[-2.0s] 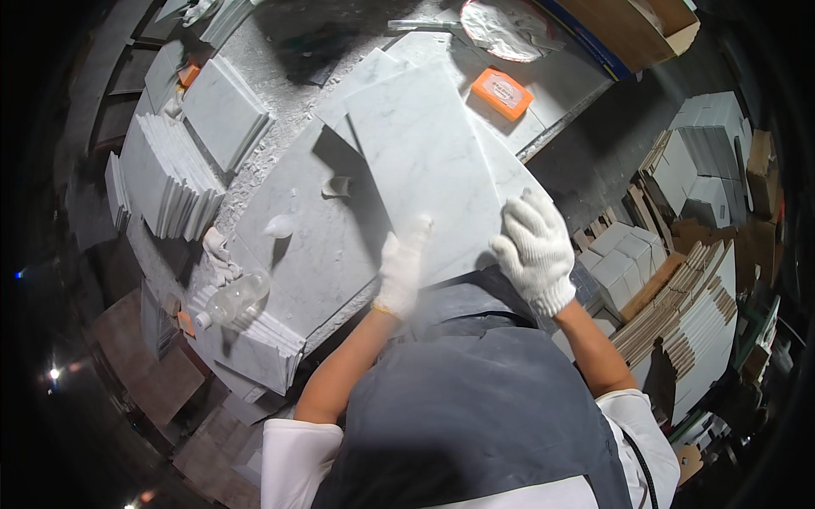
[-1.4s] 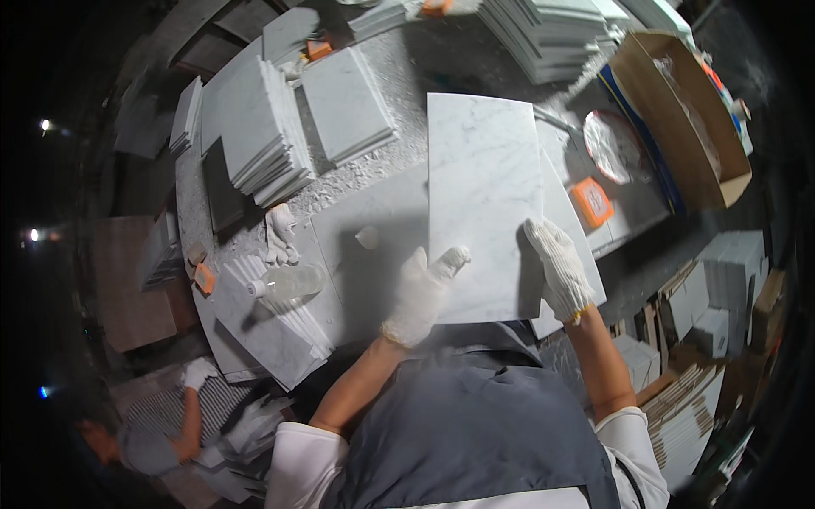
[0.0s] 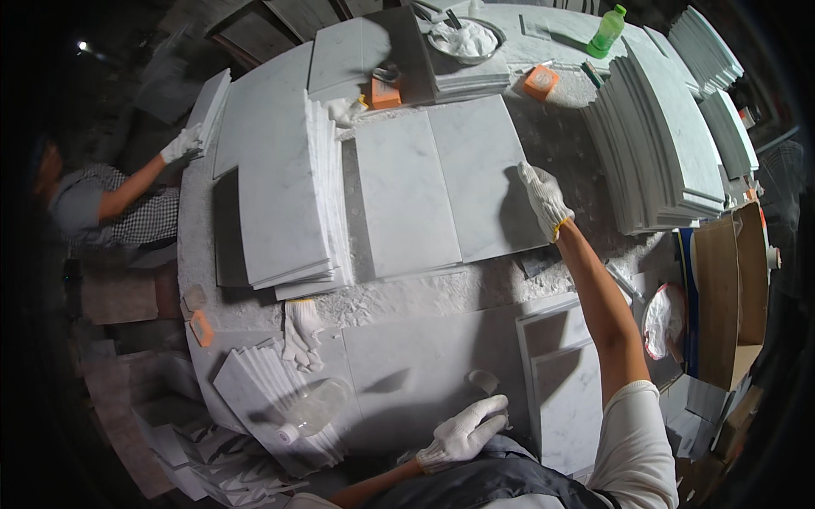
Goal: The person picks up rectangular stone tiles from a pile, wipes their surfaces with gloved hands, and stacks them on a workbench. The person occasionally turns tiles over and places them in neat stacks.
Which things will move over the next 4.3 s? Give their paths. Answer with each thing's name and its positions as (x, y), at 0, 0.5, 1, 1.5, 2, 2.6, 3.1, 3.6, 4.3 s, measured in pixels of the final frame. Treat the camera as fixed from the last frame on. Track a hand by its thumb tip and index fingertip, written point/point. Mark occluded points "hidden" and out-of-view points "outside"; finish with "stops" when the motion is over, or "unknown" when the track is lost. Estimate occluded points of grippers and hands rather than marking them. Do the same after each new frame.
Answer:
white marble tile: (484, 177) (367, 188) (281, 178) (279, 189) (269, 179) (269, 179) (269, 179) (269, 179) hidden
white marble tile: (569, 405) (569, 405) (569, 405) (569, 405) (575, 397) (566, 394) (563, 397) (557, 401) (262, 332)
left hand: (499, 421)/(498, 402) (296, 387)/(272, 331) (250, 235)/(250, 224) (250, 232)/(235, 216) outside/(362, 489) (500, 461)/(501, 437) (538, 440)/(522, 443) (534, 425)/(517, 425) (218, 404)/(225, 381)
right hand: (520, 165)/(515, 174) (428, 164)/(408, 176) (300, 150)/(307, 167) (451, 220)/(450, 189) (507, 427)/(528, 392) (570, 463)/(587, 449) (597, 453)/(606, 442) (580, 462)/(579, 455) (584, 395)/(591, 379)

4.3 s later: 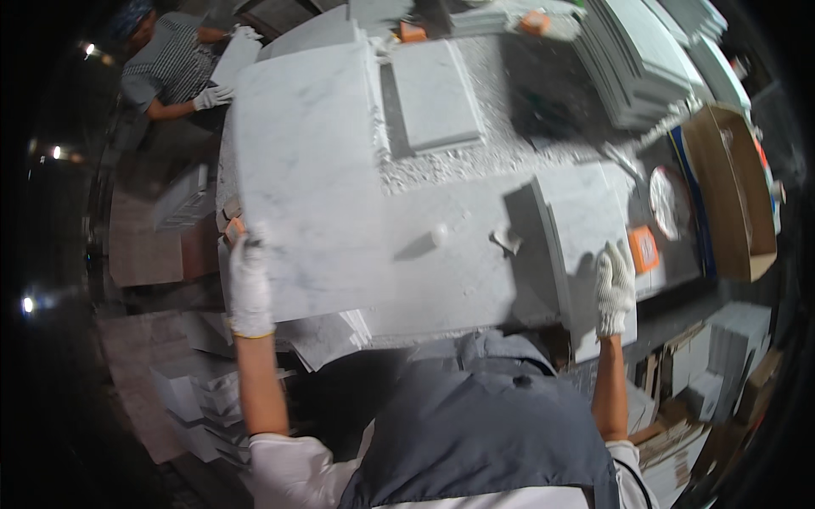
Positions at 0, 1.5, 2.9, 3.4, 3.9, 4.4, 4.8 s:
white marble tile: (309, 178) (328, 74) stops
white marble tile: (588, 242) (588, 242) (588, 242) (594, 262) (594, 251) (588, 258) (570, 258)
clear plastic water bottle: (347, 263) (347, 263) (199, 281) (234, 297) stops
left hand: (254, 237)/(263, 231) (254, 145)/(249, 155) (173, 272)/(166, 278) (211, 282)/(200, 289) (365, 268)/(352, 241) (606, 317)/(622, 282) (547, 318)/(559, 282)
right hand: (605, 258)/(609, 246) (614, 251)/(623, 239) (597, 235)/(603, 222) (526, 250)/(546, 217) (568, 338)/(584, 314) (620, 355)/(614, 344) (630, 343)/(613, 337)

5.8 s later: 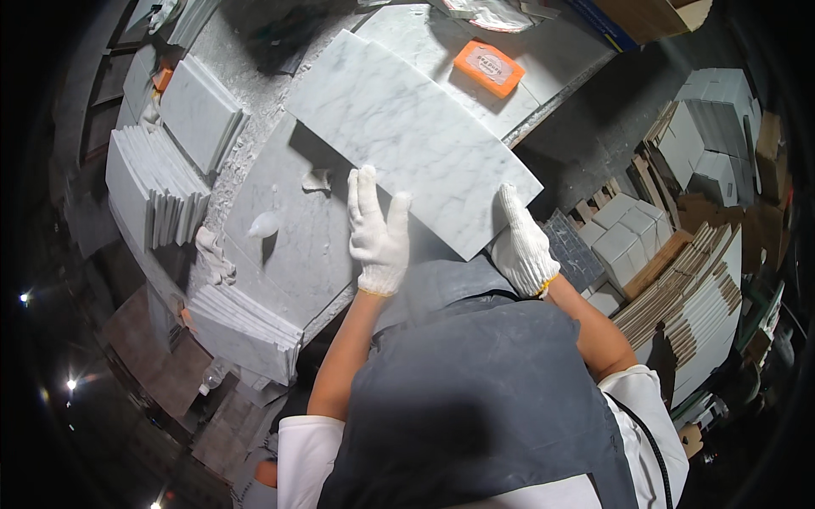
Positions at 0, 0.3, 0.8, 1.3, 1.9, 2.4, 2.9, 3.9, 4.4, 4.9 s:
white marble tile: (414, 140) (395, 135) (389, 119) (390, 124) (392, 124) (391, 121) (390, 121) (385, 126) stops
thin metal scraper blade: hidden hidden hidden hidden (529, 8) (522, 9) (510, 15) (496, 155) (490, 156) (537, 172)
left hand: (406, 198)/(367, 173) (392, 179)/(346, 156) (409, 171)/(381, 135) (352, 229)/(354, 218) (415, 218)/(406, 202) (419, 216)/(409, 199) (421, 214)/(411, 199) (410, 213)/(401, 198) (372, 231)/(353, 224) (283, 219)/(254, 236)
right hand: (504, 192)/(487, 197) (473, 182)/(461, 182) (504, 192)/(503, 183) (586, 105)/(581, 112) (535, 12)/outside (534, 15)/(533, 6) (532, 22)/(530, 17) (524, 162)/(517, 150) (522, 176)/(525, 149) (526, 206)/(513, 195)

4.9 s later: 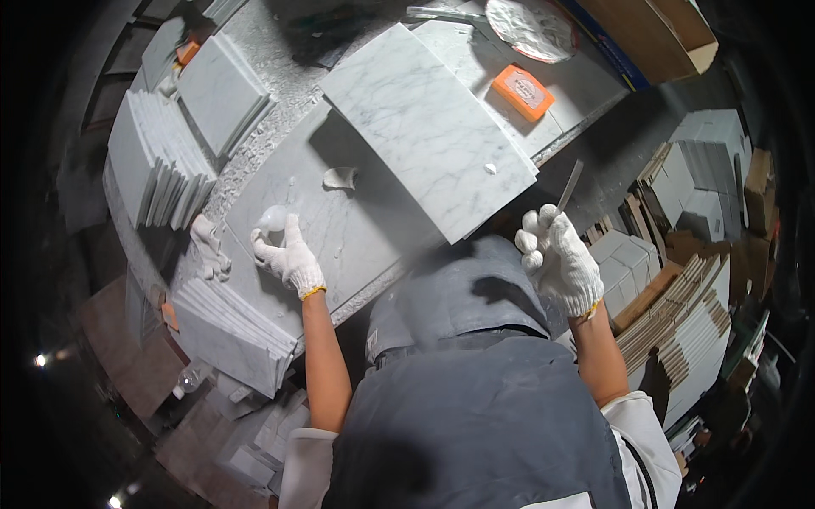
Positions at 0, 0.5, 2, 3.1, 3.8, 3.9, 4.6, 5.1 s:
thin metal scraper blade: (569, 187) (547, 241) (492, 175) (491, 196) (530, 203) (534, 203) (541, 213) (541, 216)
small white squeeze bottle: (271, 221) (264, 218) (401, 207) (390, 206) (445, 186) (450, 186) (481, 184) (477, 183)
left hand: (292, 218)/(257, 231) (276, 209)/(262, 219) (414, 221)/(391, 194) (402, 218)/(379, 192) (430, 200)/(423, 160) (435, 202)/(427, 161) (452, 204)/(448, 168) (451, 201)/(444, 167)
right hand: (556, 218)/(543, 208) (552, 232)/(535, 217) (495, 214)/(500, 178) (493, 229)/(493, 196) (529, 236)/(535, 205) (532, 235)/(538, 206) (541, 246)/(547, 221) (540, 248)/(547, 223)

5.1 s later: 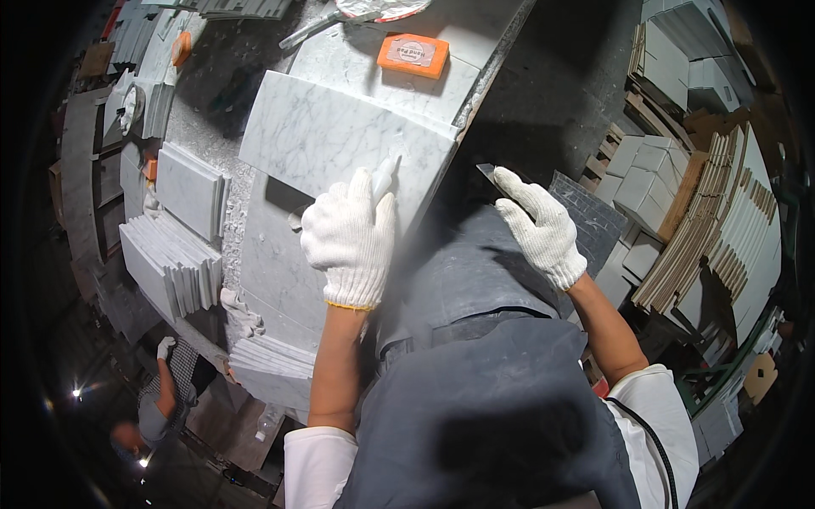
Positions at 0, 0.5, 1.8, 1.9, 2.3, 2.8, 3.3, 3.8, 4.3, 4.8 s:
thin metal scraper blade: (488, 172) (485, 173) (491, 167) (494, 168) (516, 134) (429, 12) (412, 9) (417, 8) (418, 15) (431, 183)
small white squeeze bottle: (382, 181) (384, 179) (378, 192) (372, 193) (325, 210) (313, 226) (320, 238) stops
left hand: (385, 201)/(363, 175) (386, 200)/(364, 175) (383, 213)/(360, 188) (380, 213)/(355, 188) (340, 213)/(319, 197) (328, 222)/(307, 216) (333, 233)/(310, 230) (335, 226)/(309, 222) (326, 236)/(307, 230) (332, 236)/(313, 228)
right hand: (501, 206)/(501, 175) (501, 207)/(499, 176) (506, 196)/(504, 167) (510, 195)/(509, 166) (524, 159)/(517, 146) (446, 20)/(448, 8) (426, 3)/(423, 0) (432, 3)/(428, 1) (436, 11)/(433, 8) (451, 182)/(447, 168)

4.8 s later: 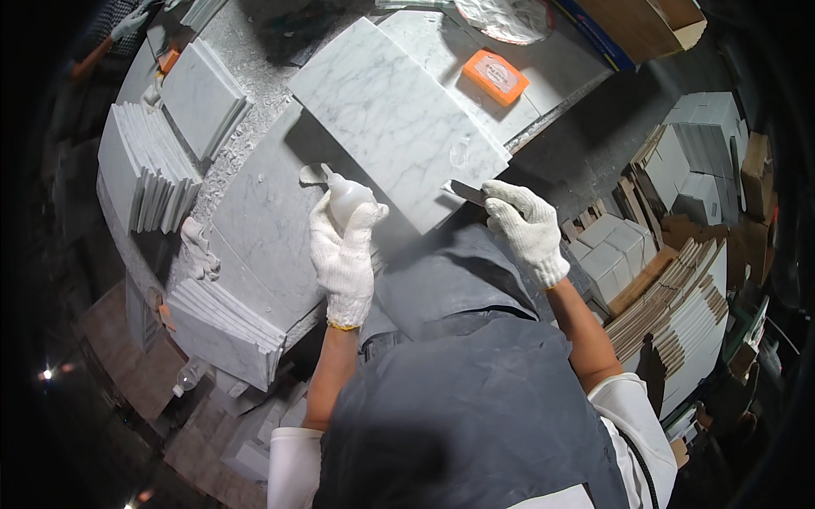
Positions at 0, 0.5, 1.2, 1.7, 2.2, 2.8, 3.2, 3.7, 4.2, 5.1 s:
thin metal scraper blade: (467, 192) (476, 189) (449, 198) (447, 193) (452, 205) (465, 208) (485, 198) stops
small white squeeze bottle: (348, 199) (343, 205) (345, 201) (343, 204) (347, 205) (370, 214) (400, 214) (406, 212) stops
left hand: (365, 204)/(340, 188) (362, 211)/(337, 195) (363, 208)/(340, 192) (363, 211)/(339, 195) (368, 214)/(342, 191) (378, 229)/(361, 195) (392, 233)/(387, 196) stops
right hand: (489, 199)/(486, 185) (490, 215)/(492, 194) (464, 226)/(459, 197) (468, 224)/(458, 197) (468, 230)/(458, 202) (483, 238)/(480, 207) (498, 231)/(504, 199) (497, 235)/(500, 202) (495, 232)/(501, 198) (498, 229)/(503, 195)

